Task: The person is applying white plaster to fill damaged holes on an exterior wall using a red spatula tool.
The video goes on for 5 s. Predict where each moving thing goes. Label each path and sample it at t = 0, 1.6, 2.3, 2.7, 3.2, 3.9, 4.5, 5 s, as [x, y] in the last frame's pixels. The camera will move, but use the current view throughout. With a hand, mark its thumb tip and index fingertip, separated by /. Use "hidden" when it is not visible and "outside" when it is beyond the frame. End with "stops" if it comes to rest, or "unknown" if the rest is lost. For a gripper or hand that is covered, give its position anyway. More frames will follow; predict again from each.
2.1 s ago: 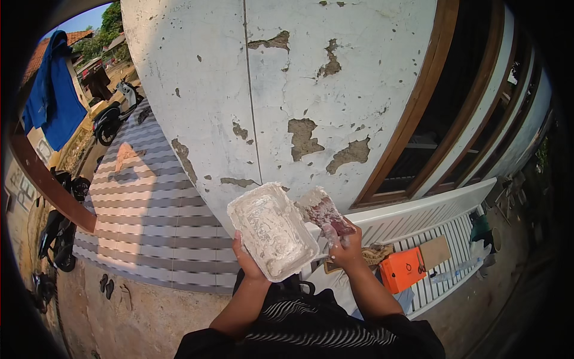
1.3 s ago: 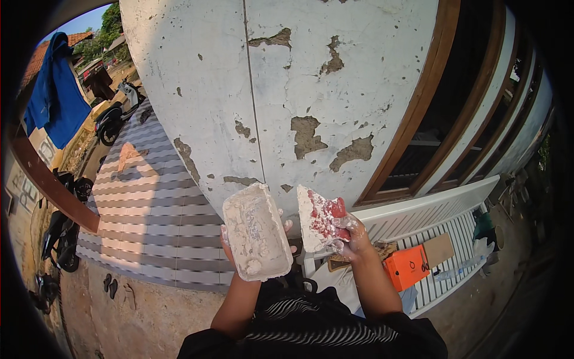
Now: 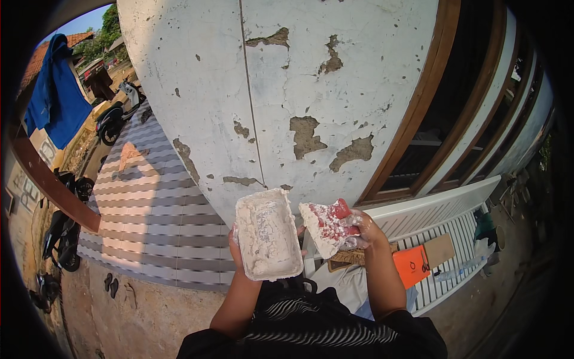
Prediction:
white plastic tray of plaster: [268, 234] [261, 232] [248, 234] stops
red plaster spatula: [326, 224] [353, 127] [346, 86] [347, 88] [346, 86] [341, 92] [356, 77] [351, 73]
left hand: [233, 225]/[274, 206] [225, 224]/[252, 208] [213, 228]/[239, 212] [212, 227]/[237, 212] unknown
right hand: [341, 221]/[331, 217] [360, 126]/[363, 116] [359, 89]/[357, 71] [363, 94]/[360, 73] [357, 93]/[355, 73] [353, 96]/[355, 78] [363, 83]/[366, 65] [359, 77]/[361, 61]

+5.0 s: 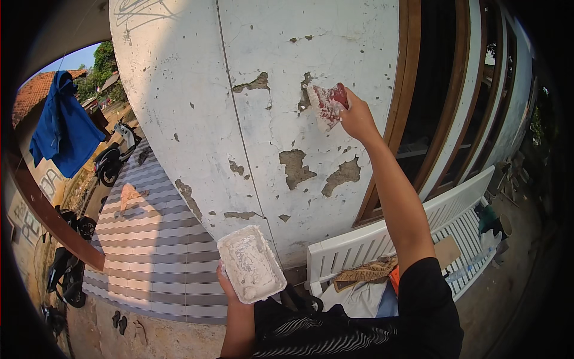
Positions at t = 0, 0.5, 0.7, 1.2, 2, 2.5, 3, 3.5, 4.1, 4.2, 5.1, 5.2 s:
red plaster spatula: [328, 103] [327, 106] [327, 111] [325, 108] [324, 94] [318, 91] [325, 88] [322, 92] [331, 93] stops
right hand: [336, 106]/[336, 91] [336, 111]/[334, 93] [338, 112]/[337, 95] [334, 110]/[336, 92] [332, 97]/[336, 80] [325, 98]/[330, 82] [330, 92]/[335, 81] [329, 95]/[331, 83] [336, 99]/[337, 82] stops

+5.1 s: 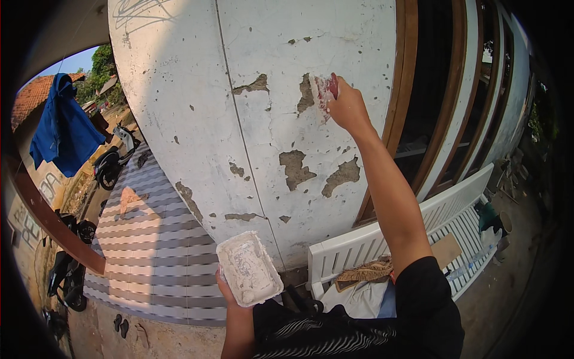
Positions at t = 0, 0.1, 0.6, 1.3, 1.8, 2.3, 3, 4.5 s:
red plaster spatula: [324, 93] [324, 93] [327, 90] [325, 92] [328, 91] [334, 96] [335, 91] [337, 101]
right hand: [333, 97]/[334, 83] [334, 96]/[335, 79] [334, 91]/[336, 80] [334, 94]/[334, 78] [337, 95]/[338, 80] [340, 99]/[342, 87] [342, 92]/[344, 85] [343, 104]/[345, 94]

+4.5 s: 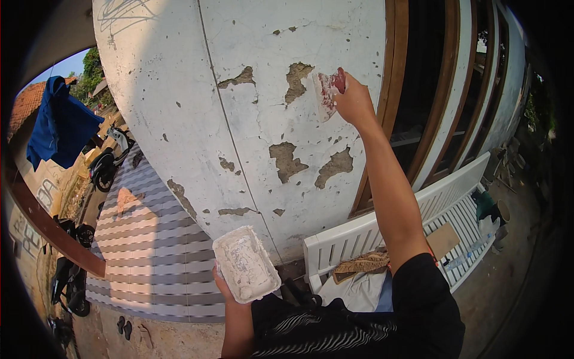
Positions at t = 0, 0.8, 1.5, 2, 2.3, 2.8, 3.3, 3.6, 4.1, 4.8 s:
red plaster spatula: [328, 90] [324, 94] [317, 94] [322, 87] [325, 85] [324, 85] [308, 81] stops
right hand: [334, 93]/[336, 83] [329, 98]/[331, 88] [326, 95]/[330, 87] [331, 86]/[336, 79] [328, 88]/[332, 82] [331, 85]/[335, 78] [316, 83]/[321, 78] [316, 83]/[321, 76] [319, 84]/[321, 71] [318, 83]/[320, 71]

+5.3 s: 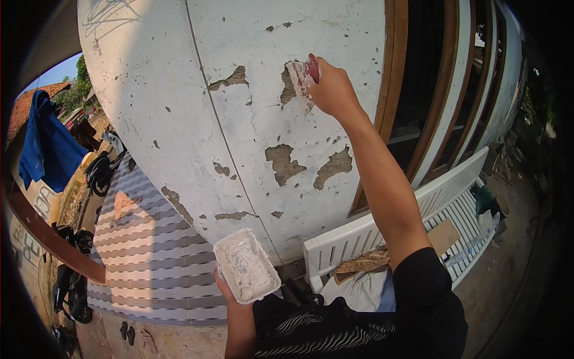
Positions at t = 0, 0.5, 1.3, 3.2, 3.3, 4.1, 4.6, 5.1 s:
white plastic tray of plaster: [247, 266] [247, 266] [243, 269] [239, 264] [238, 264] [240, 255] [233, 249] [236, 241]
red plaster spatula: [302, 78] [301, 81] [308, 87] [294, 264] [294, 266] [282, 285] [278, 262] [278, 267]
left hand: [215, 264]/[237, 245] [215, 264]/[237, 246] [212, 268]/[235, 249] [219, 287]/[230, 254] [219, 297]/[223, 257] [223, 271]/[228, 241] [229, 281]/[221, 242] [228, 266]/[221, 232]
right hand: [311, 82]/[316, 72] [305, 85]/[310, 78] [316, 88]/[320, 79] [301, 254]/[297, 238] [303, 260]/[297, 244] [293, 284]/[275, 278] [284, 251]/[268, 241] [278, 257]/[268, 252]

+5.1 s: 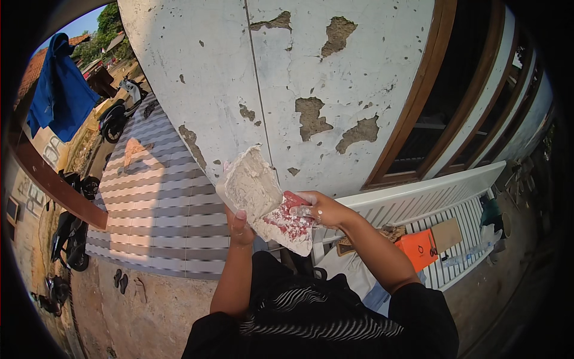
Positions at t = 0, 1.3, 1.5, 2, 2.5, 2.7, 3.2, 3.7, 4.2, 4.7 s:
white plastic tray of plaster: [250, 188] [257, 207] [254, 208] [254, 207] [255, 206] [258, 203] [268, 198] [271, 198] [257, 199] [262, 196]
red plaster spatula: [289, 223] [325, 160] [360, 107] [344, 35] [335, 34] [332, 34] [327, 37] [331, 56] [351, 32] [361, 40]
left hand: [238, 213]/[235, 178] [228, 205]/[246, 188] [224, 207]/[242, 190] unknown
right hand: [291, 212]/[281, 205] [333, 161]/[330, 146] [366, 111]/[371, 98] [346, 59]/[348, 44] [321, 57]/[331, 45] [315, 55]/[325, 44] [323, 59]/[326, 50] [340, 77]/[333, 66] [362, 51]/[357, 41] [370, 62]/[360, 49]

